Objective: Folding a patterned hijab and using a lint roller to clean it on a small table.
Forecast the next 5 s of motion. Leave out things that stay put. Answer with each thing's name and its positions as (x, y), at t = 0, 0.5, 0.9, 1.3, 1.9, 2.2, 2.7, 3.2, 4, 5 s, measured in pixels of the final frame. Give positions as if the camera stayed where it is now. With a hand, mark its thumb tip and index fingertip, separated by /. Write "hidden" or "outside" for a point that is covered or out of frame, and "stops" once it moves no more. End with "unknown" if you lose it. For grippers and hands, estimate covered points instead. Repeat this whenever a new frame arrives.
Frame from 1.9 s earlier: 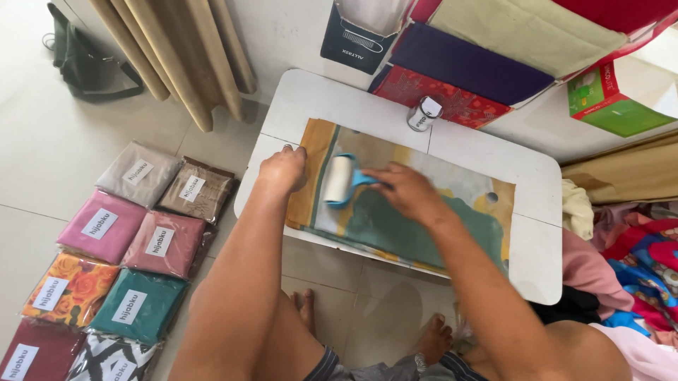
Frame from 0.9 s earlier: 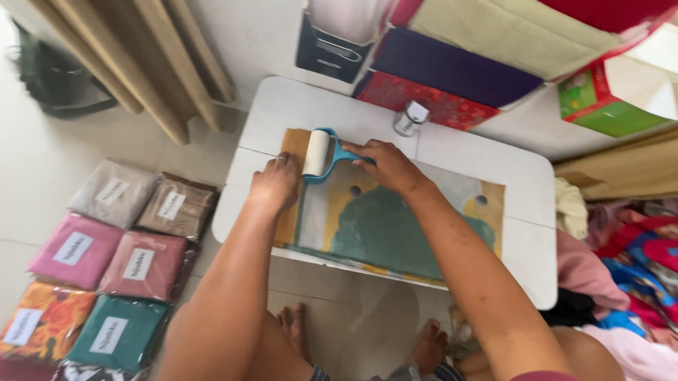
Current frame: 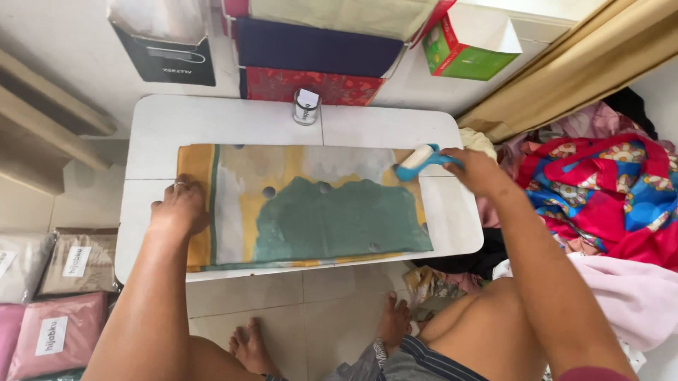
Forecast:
blue lint roller: (424, 161) (408, 155) (418, 207) (416, 213) (426, 238) (387, 238) (229, 242) (181, 249) (194, 260) (199, 142)
left hand: (200, 214)/(192, 192) (209, 220)/(200, 194) (207, 224)/(202, 199) (210, 224)/(201, 192) (205, 242)/(203, 243) (206, 241)/(202, 235) (187, 237)/(189, 229) (180, 216)/(175, 201) (148, 182)/(131, 166) (150, 196)/(148, 179)
right hand: (445, 169)/(438, 155) (416, 170)/(418, 159) (426, 227)/(429, 209) (425, 237)/(429, 219) (455, 255)/(441, 233) (415, 244)/(399, 228) (261, 245)/(241, 231) (216, 253)/(199, 238) (195, 275)/(200, 277) (196, 144)/(209, 150)

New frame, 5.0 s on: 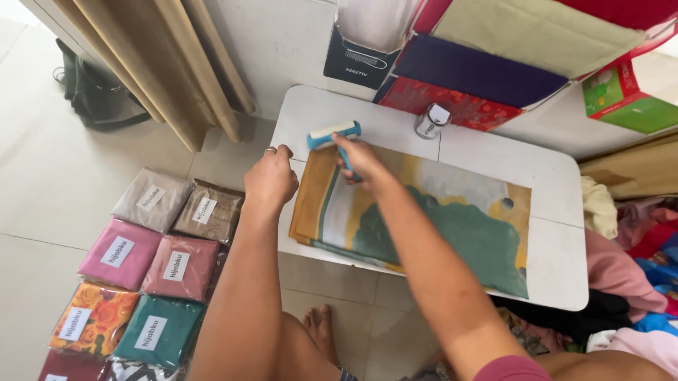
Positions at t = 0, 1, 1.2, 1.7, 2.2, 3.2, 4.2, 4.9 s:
blue lint roller: (336, 139) (451, 178) (510, 198) (526, 212) (522, 298) (670, 110) stops
yellow and green patterned hijab: (413, 215) (413, 215) (413, 215) (413, 215) (413, 215) (413, 215) (424, 241) (430, 252)
left hand: (285, 175)/(287, 160) (312, 207)/(308, 191) (310, 205)/(307, 190) (309, 204)/(308, 187) (312, 206)/(310, 187) (303, 226)/(309, 198) (306, 256)/(314, 254) (325, 189)/(326, 183)
right hand: (335, 140)/(339, 147) (477, 186)/(467, 170) (537, 206)/(529, 191) (553, 230)/(551, 214) (529, 321)/(538, 301) (618, 145)/outside (517, 306)/(514, 303) (548, 234)/(544, 229)

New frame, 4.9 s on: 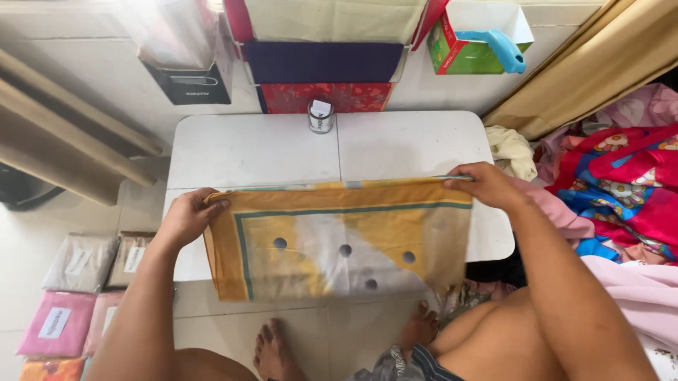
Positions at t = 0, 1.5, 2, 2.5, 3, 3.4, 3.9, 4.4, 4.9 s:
yellow and green patterned hijab: (339, 239) (333, 224) stops
left hand: (224, 209)/(227, 202) (223, 180)/(226, 175) (222, 179)/(228, 173) (223, 183)/(228, 164) (319, 193)/(329, 162) (356, 193)/(364, 176) (261, 192)/(261, 181) (225, 186)/(227, 179) (229, 181)/(231, 178)
right hand: (450, 187)/(447, 183) (435, 174)/(436, 158) (443, 174)/(440, 164) (440, 190)/(439, 185) (442, 199)/(441, 194) (444, 195)/(442, 188) (439, 181)/(440, 174) (440, 169)/(440, 165) (433, 167)/(433, 162)

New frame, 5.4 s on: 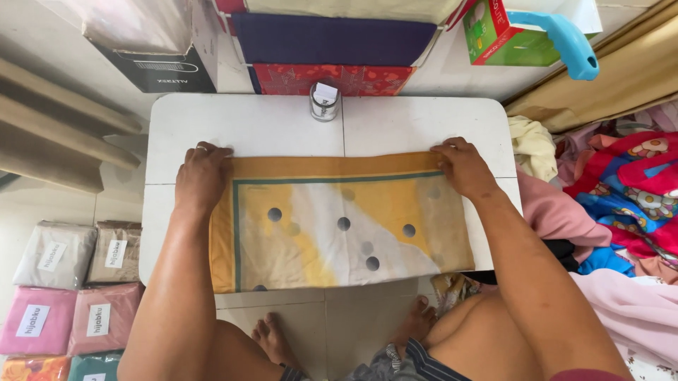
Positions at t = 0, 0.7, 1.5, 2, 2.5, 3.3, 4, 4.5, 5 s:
blue lint roller: (557, 30) (557, 30) (557, 30) (557, 30) (525, 7) (451, 182) (458, 216) (452, 213) (449, 242)
yellow and green patterned hijab: (340, 220) (347, 197) (331, 201) stops
left hand: (222, 167)/(229, 157) (230, 150)/(236, 133) (283, 231)/(266, 183) (266, 220)/(252, 179) (255, 212)/(256, 186) (280, 245)/(290, 199) (276, 245)/(288, 202) (266, 245)/(279, 200) (243, 248)/(244, 205)
right hand: (446, 164)/(434, 151) (443, 153)/(448, 129) (405, 226)/(412, 176) (416, 202)/(433, 162) (520, 40)/outside (468, 198)/(470, 179) (482, 233)/(476, 214) (475, 230)/(472, 213) (476, 253)/(468, 234)

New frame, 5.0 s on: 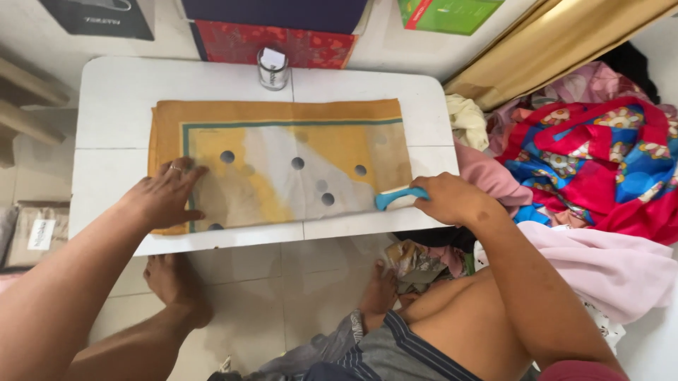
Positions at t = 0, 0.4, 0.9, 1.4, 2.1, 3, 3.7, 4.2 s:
blue lint roller: (397, 196) (324, 201) (417, 193) (289, 202) (160, 211) (173, 107) (246, 118) (406, 114)
left hand: (199, 216)/(200, 173) (177, 221)/(181, 193) (175, 222)/(179, 194) (177, 194)/(182, 176) (161, 159)/(166, 147) (128, 169)/(129, 153) (176, 202)/(174, 166) (173, 190)/(170, 169)
right hand: (420, 201)/(414, 188) (362, 203)/(338, 198) (455, 200)/(432, 189) (312, 206)/(299, 201) (187, 226)/(169, 213) (177, 141)/(185, 117) (281, 114)/(258, 107) (437, 114)/(416, 105)

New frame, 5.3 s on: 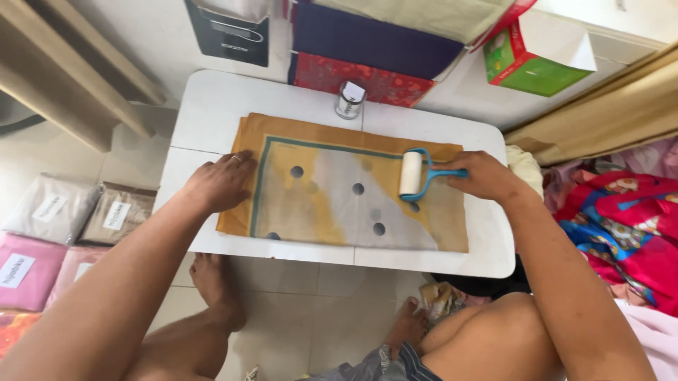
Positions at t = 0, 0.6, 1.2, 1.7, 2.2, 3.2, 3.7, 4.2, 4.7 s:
blue lint roller: (422, 175) (266, 149) (379, 180) (461, 193) (332, 180) (386, 198) (449, 208) (291, 202) (267, 197)
left hand: (244, 193)/(251, 161) (225, 174)/(242, 146) (241, 191)/(247, 161) (234, 192)/(245, 160) (225, 188)/(241, 147) (236, 213)/(247, 166) (231, 212)/(246, 165) (224, 187)/(241, 156) (231, 202)/(244, 166)
right hand: (448, 183)/(433, 168) (298, 162)/(279, 150) (404, 188)/(392, 177) (486, 198)/(473, 187) (357, 185)/(340, 177) (413, 210)/(403, 197) (475, 219)/(463, 205) (316, 212)/(299, 202) (299, 212)/(280, 198)

